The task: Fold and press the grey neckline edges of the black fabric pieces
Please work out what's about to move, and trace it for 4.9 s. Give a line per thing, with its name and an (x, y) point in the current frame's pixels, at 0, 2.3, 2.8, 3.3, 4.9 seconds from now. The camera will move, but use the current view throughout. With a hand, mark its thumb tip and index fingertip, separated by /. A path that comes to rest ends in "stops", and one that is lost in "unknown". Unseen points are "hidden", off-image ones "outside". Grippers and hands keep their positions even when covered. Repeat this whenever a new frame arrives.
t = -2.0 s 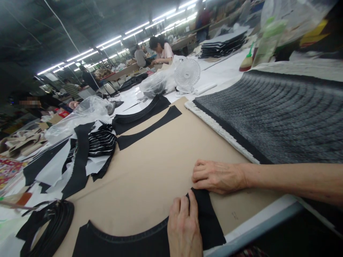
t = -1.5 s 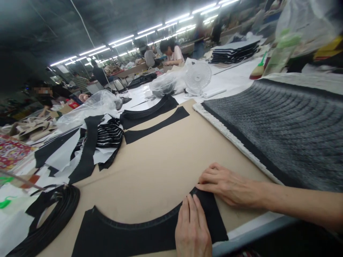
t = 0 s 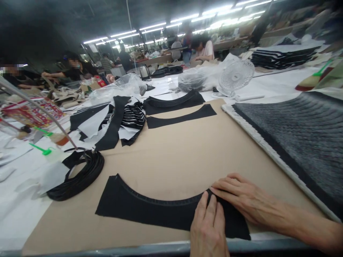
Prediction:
black fabric piece with curved neckline: (166, 215) (167, 215) (171, 211) (183, 142) (180, 118)
left hand: (219, 218)/(221, 200) (114, 192)/(109, 184) (120, 184)/(113, 177) (144, 135)/(143, 129) (286, 193)/(281, 193)

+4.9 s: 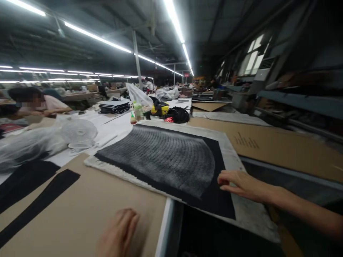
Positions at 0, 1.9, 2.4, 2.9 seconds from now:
black fabric piece with curved neckline: (216, 175) hidden outside hidden
left hand: (134, 221)/(137, 219) (183, 198)/(176, 184) unknown

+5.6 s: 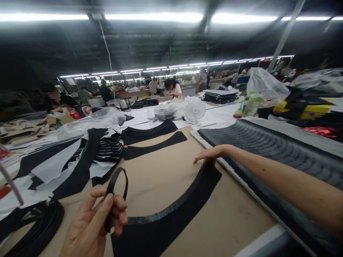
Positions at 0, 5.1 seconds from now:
black fabric piece with curved neckline: (174, 218) (172, 229)

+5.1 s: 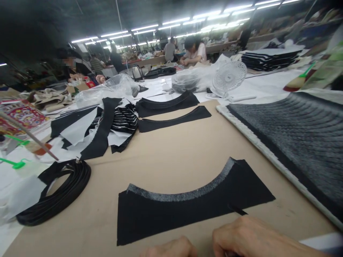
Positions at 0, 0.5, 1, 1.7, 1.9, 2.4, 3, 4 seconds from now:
narrow black strip: hidden (194, 213) (191, 197) (192, 196) stops

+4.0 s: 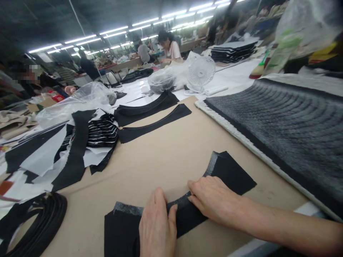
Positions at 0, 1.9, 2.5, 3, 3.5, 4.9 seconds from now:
narrow black strip: (182, 201) (197, 192) (196, 192) (189, 196) (188, 200) (189, 196)
right hand: (193, 194)/(196, 196) (219, 161)/(221, 162) (217, 159)/(219, 159) (200, 176)/(201, 176) (178, 213)/(171, 221) (173, 219)/(149, 229)

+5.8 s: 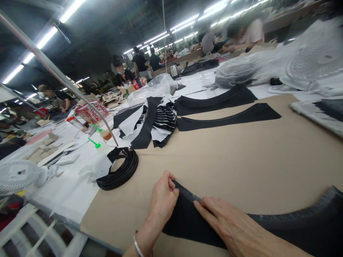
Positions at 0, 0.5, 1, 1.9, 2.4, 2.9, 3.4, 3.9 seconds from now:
left hand: (173, 191)/(176, 182) (172, 192)/(180, 186) (171, 196)/(182, 191) (178, 191)/(179, 189) (176, 188)/(182, 192) (170, 190)/(181, 191) (164, 185)/(177, 186) (162, 185)/(178, 187)
right hand: (229, 225)/(196, 207) (228, 222)/(198, 211) (226, 224)/(199, 211) (187, 199)/(185, 193) (191, 198)/(185, 199) (192, 203)/(184, 200) (192, 203)/(181, 197) (193, 207)/(178, 196)

